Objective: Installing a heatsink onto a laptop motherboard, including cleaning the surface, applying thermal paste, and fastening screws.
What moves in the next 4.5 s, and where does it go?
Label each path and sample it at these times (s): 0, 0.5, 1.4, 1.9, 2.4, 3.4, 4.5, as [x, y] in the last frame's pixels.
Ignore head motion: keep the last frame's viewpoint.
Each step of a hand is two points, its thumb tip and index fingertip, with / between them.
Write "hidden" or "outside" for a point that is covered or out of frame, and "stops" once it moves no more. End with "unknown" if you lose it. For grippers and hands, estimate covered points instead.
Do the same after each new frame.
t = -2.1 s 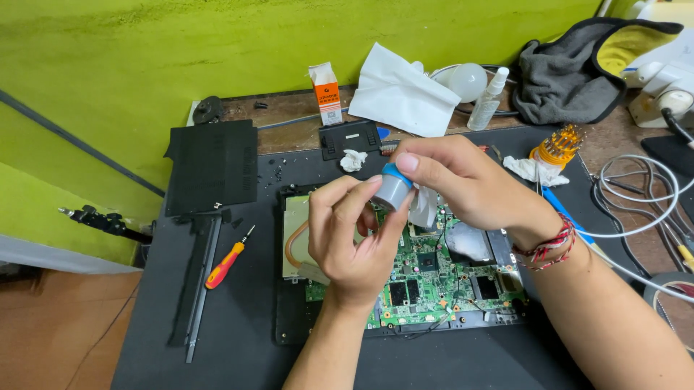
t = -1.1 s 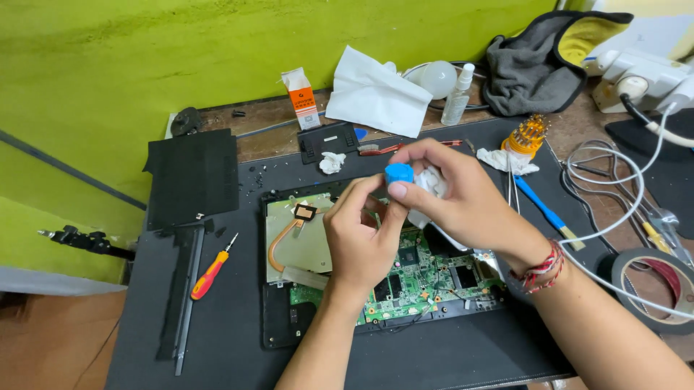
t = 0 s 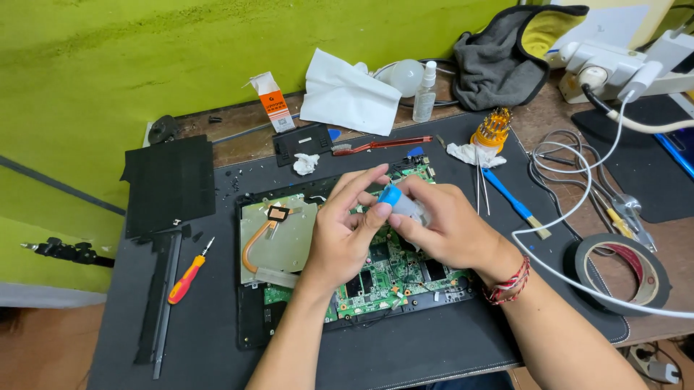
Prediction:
small grey jar with blue cap: [399, 203] [404, 204] [399, 200] [440, 149] [451, 96] [454, 102] [454, 102]
larger crumpled white tissue: [422, 216] [429, 211] [445, 181] [454, 164] [457, 143] [461, 114] [461, 114]
left hand: [385, 202]/[384, 168] [396, 214]/[395, 190] [376, 198]/[382, 199] [377, 195]/[371, 171] [385, 201]/[379, 180] [270, 183]/[277, 171] [274, 174]/[282, 173]
right hand: [390, 215]/[394, 209] [404, 209]/[405, 216] [392, 210]/[385, 206] [413, 155]/[422, 129] [467, 107]/[472, 111] [396, 139]/[392, 138] [419, 143]/[404, 133]

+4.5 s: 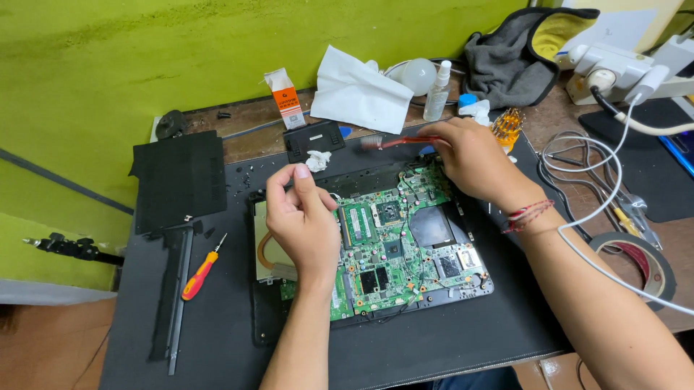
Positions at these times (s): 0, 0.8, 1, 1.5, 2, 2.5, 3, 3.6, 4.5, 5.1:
small crumpled white tissue: [318, 160] [331, 136] [383, 107] [458, 139] [437, 129] [443, 139] stops
red toothbrush: [410, 140] [392, 136] stops
copper heatsink with heat pipe: [261, 245] [261, 245] [261, 245] [261, 245] [261, 245] [261, 245] [261, 245] [261, 245] [304, 229] [377, 188]
left hand: [299, 172]/[305, 171] [268, 181]/[282, 172] [272, 180]/[287, 171] [300, 173]/[316, 169] [304, 168]/[314, 165] [176, 176]/[170, 173] [172, 188]/[158, 182] [286, 192]/[269, 203] [339, 209]/[331, 198] [379, 179]/[371, 161]
right hand: [436, 142]/[420, 132] [336, 147]/[332, 136] [377, 114]/[377, 102] [457, 143]/[452, 128] [454, 133]/[449, 119] [463, 144]/[452, 141] [456, 148]/[447, 148] [495, 134]/[480, 152] [452, 163]/[445, 169] [436, 174]/[429, 162]

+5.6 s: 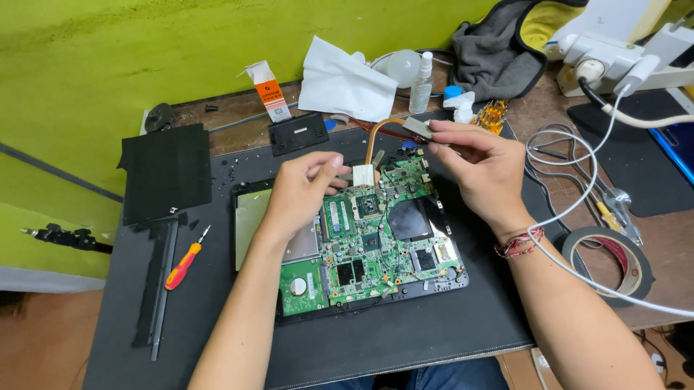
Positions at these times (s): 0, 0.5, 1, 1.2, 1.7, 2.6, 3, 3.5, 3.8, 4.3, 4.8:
copper heatsink with heat pipe: [378, 127] [384, 124] [382, 134] [380, 134] [388, 163] [400, 182] stops
left hand: [339, 162]/[343, 157] [349, 190]/[359, 173] [351, 206]/[355, 187] [347, 192]/[352, 184] [338, 190]/[344, 182] [368, 226]/[359, 190] stops
right hand: [432, 148]/[437, 134] [435, 145]/[439, 132] [436, 149]/[436, 140] [430, 149]/[434, 139] [423, 184]/[418, 148] [423, 186]/[420, 179] [420, 183]/[415, 175] [419, 184]/[416, 177] [417, 193]/[415, 179] [420, 225]/[414, 177] [421, 225]/[413, 177]

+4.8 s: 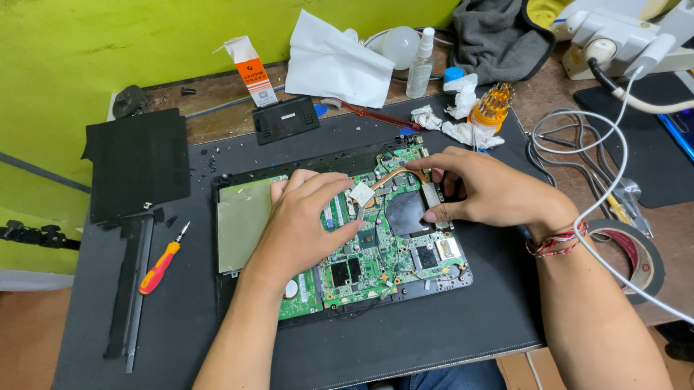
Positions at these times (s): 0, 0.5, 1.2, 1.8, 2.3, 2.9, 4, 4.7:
left hand: [359, 223]/[353, 184] [359, 224]/[353, 186] [359, 229]/[354, 186] [355, 221]/[351, 187] [353, 222]/[352, 188] [357, 226]/[345, 171] stops
right hand: [423, 222]/[413, 168] [422, 225]/[414, 169] [421, 223]/[413, 169] [422, 224]/[415, 168] [422, 224]/[412, 169] [421, 222]/[414, 167] [421, 223]/[414, 168] [424, 186]/[416, 158]

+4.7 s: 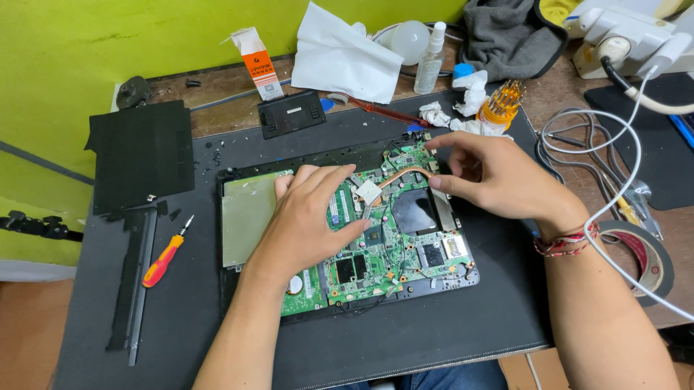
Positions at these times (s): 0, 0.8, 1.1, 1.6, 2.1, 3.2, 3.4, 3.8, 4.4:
red and yellow screwdriver: [165, 259] [165, 259] [165, 259] [165, 259] [165, 259] [165, 259] [183, 226] [186, 226] [297, 179]
left hand: [368, 224]/[356, 170] [363, 222]/[355, 172] [363, 221]/[355, 171] [363, 222]/[355, 171] [364, 222]/[354, 171] [240, 179]/[236, 173] [187, 230]/[183, 220] [178, 234]/[186, 234] [274, 170]/[265, 165]
right hand: [433, 183]/[425, 155] [441, 186]/[431, 166] [440, 186]/[431, 166] [437, 188]/[430, 167] [437, 188]/[429, 169] [441, 149]/[438, 143] [442, 142]/[442, 145] [444, 138]/[442, 138] [375, 222]/[360, 168]

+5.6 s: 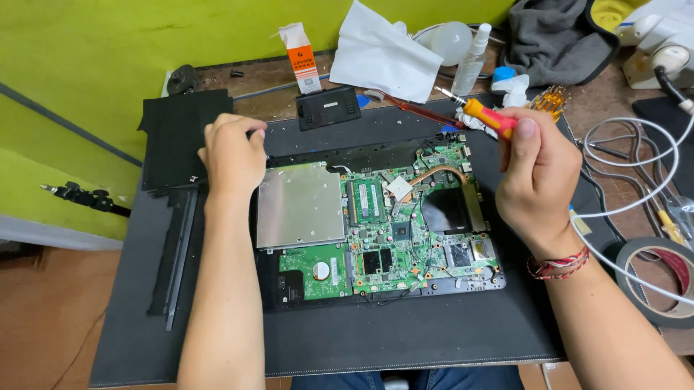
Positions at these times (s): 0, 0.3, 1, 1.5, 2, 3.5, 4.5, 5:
red and yellow screwdriver: [486, 115] [482, 113] [455, 123] [455, 122] [463, 120] [435, 150] [428, 145] [430, 142]
left hand: [256, 133]/[268, 129] [267, 134]/[277, 138] [261, 126]/[267, 124] [270, 131]/[273, 128] [282, 119]/[286, 120] [332, 135]/[323, 125] [265, 121]/[268, 115] [265, 115]/[269, 118]
right hand: [529, 122]/[496, 119] [525, 123]/[493, 118] [493, 125]/[466, 119] [492, 126]/[467, 120] [496, 126]/[471, 120] [463, 150]/[442, 141] stops

